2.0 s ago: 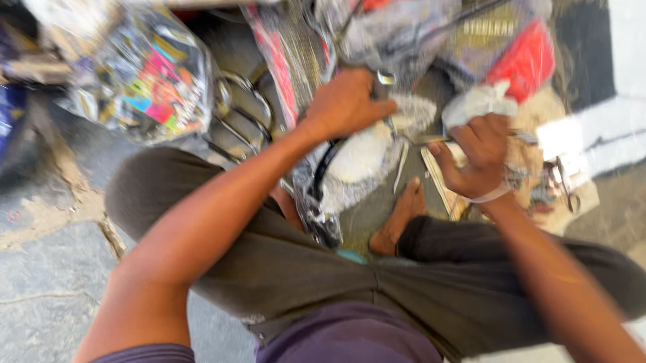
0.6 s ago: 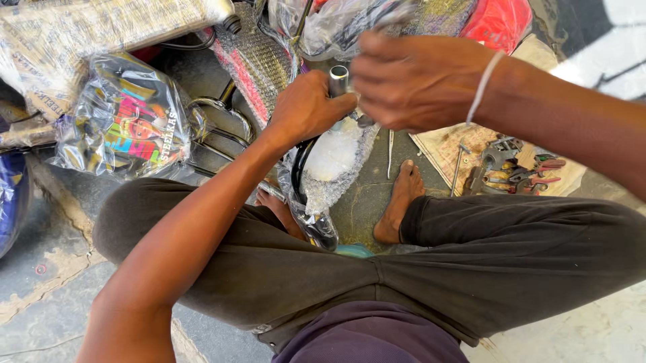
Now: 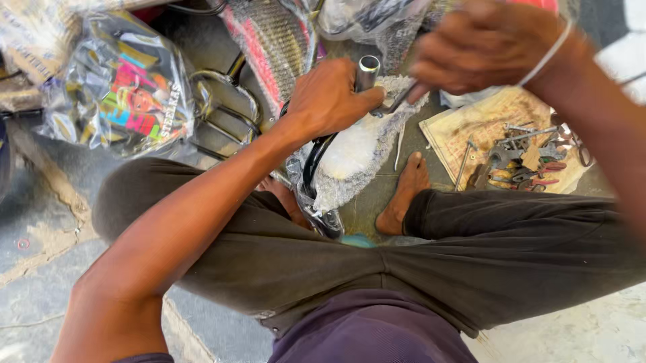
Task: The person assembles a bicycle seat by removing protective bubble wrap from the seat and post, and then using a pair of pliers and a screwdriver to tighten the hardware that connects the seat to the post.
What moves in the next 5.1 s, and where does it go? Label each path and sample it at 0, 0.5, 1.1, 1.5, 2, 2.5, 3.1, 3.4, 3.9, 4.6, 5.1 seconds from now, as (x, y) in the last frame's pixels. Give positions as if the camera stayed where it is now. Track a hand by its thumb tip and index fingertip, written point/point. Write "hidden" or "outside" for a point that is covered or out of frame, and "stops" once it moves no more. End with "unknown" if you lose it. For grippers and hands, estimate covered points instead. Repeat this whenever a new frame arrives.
metal offset ring wrench: (419, 86) (446, 105) (438, 111) (447, 104) (425, 72) (394, 70) (442, 113) (423, 90) (408, 87) (397, 55) (421, 100)
left hand: (378, 97)/(352, 103) (382, 93)/(351, 96) (387, 95)/(366, 102) (381, 90)/(351, 97) (381, 96)/(355, 104) (382, 98)/(365, 105) (382, 97)/(355, 101) (388, 100)/(362, 109) (383, 98)/(355, 108) (369, 98)/(350, 97) (376, 96)/(353, 104)
right hand: (421, 89)/(454, 55) (445, 123)/(488, 99) (420, 110)/(441, 97) (440, 128)/(481, 99) (423, 87)/(437, 61) (401, 68)/(407, 50) (417, 128)/(448, 117) (410, 115)/(454, 78) (412, 102)/(441, 75) (396, 80)/(416, 72) (409, 96)/(427, 91)

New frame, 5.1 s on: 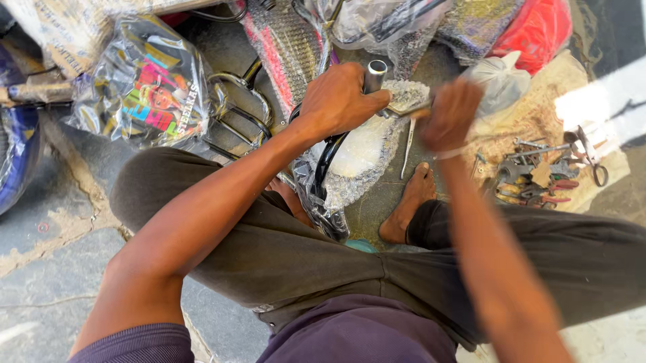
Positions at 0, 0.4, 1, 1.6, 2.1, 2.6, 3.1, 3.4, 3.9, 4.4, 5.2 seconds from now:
bubble-wrapped bicycle seat with post and blue backrest: (359, 151) (358, 150) (357, 162) (349, 153) (364, 147) (357, 158) (359, 146) (355, 160) (363, 151) (358, 143) outside
metal offset ring wrench: (429, 104) (459, 115) (392, 72) (426, 104) (453, 120) (410, 75) (422, 105) (433, 117) (391, 82) (419, 99) (437, 111)
left hand: (385, 97)/(362, 106) (382, 92)/(351, 90) (380, 97)/(362, 94) (376, 101)/(357, 109) (382, 94)/(349, 104) (380, 107)/(351, 108) (381, 94)/(356, 106) (373, 102)/(342, 112) (375, 92)/(352, 105) (374, 90)/(350, 102) outside
right hand: (418, 100)/(435, 95) (438, 134)/(476, 115) (398, 104)/(419, 80) (413, 99)/(434, 92) (450, 136)/(486, 117) (409, 90)/(429, 57) (405, 111)/(427, 96) (407, 135)/(430, 129) (399, 88)/(422, 59) (402, 106)/(426, 89) (438, 123)/(449, 132)

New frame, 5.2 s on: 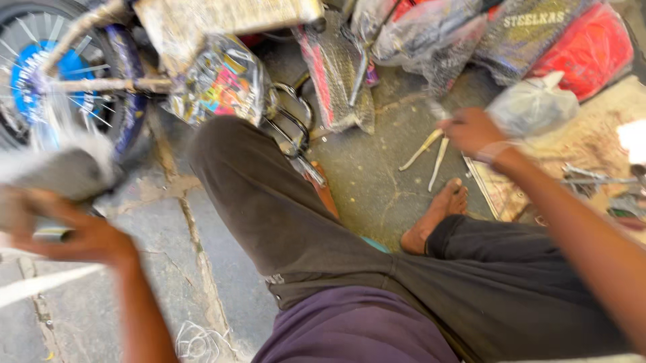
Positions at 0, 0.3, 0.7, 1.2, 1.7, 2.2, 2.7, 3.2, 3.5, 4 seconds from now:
bubble-wrapped bicycle seat with post and blue backrest: (50, 182) (177, 257) (179, 253) hidden hidden hidden hidden (182, 279) stops
metal offset ring wrench: (444, 116) (393, 149) (400, 176) (400, 176) (400, 176) (400, 176) (400, 176) (400, 176) (400, 176) hidden
bubble-wrapped red-edged bicycle seat with post: (444, 66) (444, 66) (444, 66) (444, 66) (444, 66) outside (471, 28) (436, 72) (347, 96) (311, 185)
left hand: (61, 188)/(42, 185) (223, 254)/(207, 247) (208, 238)/(188, 224) (323, 63)/(336, 46) (451, 32)/(421, 27) (446, 4)/(429, 13) (408, 75)/(408, 55) outside outside (319, 205)/(247, 137)
right hand: (444, 127)/(458, 137) (386, 149)/(386, 156) (382, 126)/(390, 119) (403, 200)/(406, 180) (539, 102)/(578, 68) (481, 151)/(507, 118) outside (492, 42)/(481, 24) (406, 90)/(398, 65) (329, 216)/(334, 194)

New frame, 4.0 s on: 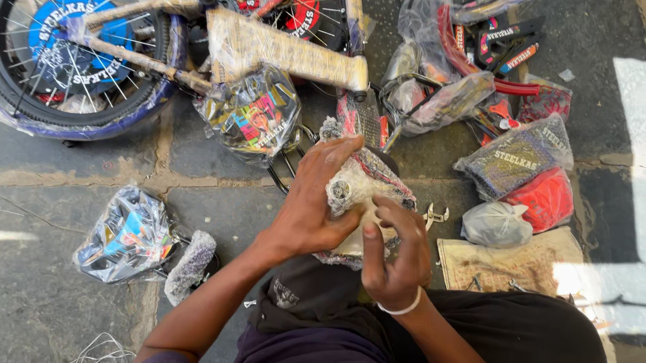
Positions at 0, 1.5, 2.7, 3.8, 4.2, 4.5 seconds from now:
bubble-wrapped red-edged bicycle seat with post: (363, 197) (361, 201) (363, 191) (351, 198) (346, 198) (341, 194)
left hand: (365, 213)/(356, 140) (357, 218)/(356, 188) (341, 200)/(358, 181) (336, 189)/(348, 176) (334, 189)/(343, 178) (331, 181)/(332, 167)
right hand: (374, 221)/(388, 207) (348, 212)/(372, 213) (369, 215)/(374, 208) (353, 224)/(360, 208) (347, 230)/(354, 211) (344, 230)/(349, 212)

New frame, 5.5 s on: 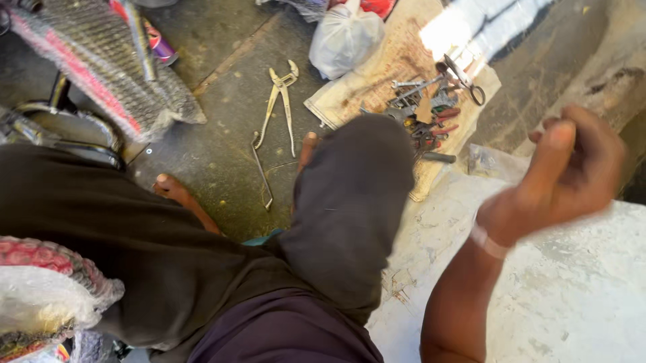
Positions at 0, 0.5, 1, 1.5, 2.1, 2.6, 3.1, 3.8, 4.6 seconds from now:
bubble-wrapped red-edged bicycle seat with post: hidden hidden (4, 302) (15, 319) (27, 313) (23, 307) (26, 296) (33, 281) (49, 289)
long screwdriver with pink handle: hidden hidden (507, 152) (286, 223) (285, 244) (286, 246) (296, 234) (313, 226) (305, 228)
right hand: (512, 170)/(517, 165) (352, 169)/(359, 166) (460, 181)/(457, 177) (360, 240)/(349, 224) (354, 251)/(344, 234) (360, 256)/(353, 249) (370, 243)/(364, 230) (386, 223)/(390, 221) (382, 229)/(386, 223)

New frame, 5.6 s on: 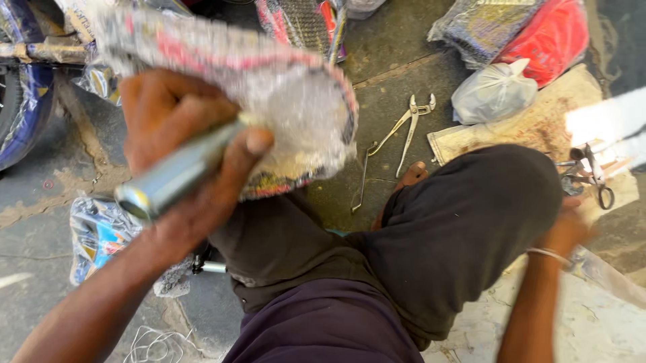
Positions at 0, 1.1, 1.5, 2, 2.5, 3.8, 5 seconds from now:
bubble-wrapped red-edged bicycle seat with post: (247, 111) (455, 140) (511, 129) (511, 112) hidden (368, 130) (491, 89)
plastic-wrapped colourful backrest with black metal frame: (156, 51) (156, 51) (166, 57) (159, 41) (284, 114) (341, 120) (443, 133)
left hand: (272, 132)/(232, 120) (367, 133)/(356, 79) (268, 135)/(245, 121) (179, 65)/(177, 72) (286, 50)/outside (363, 113)/(362, 61) (394, 18)/outside
right hand: (513, 202)/(522, 196) (417, 173)/(426, 164) (418, 184)/(425, 175) (443, 179)/(450, 172) unknown

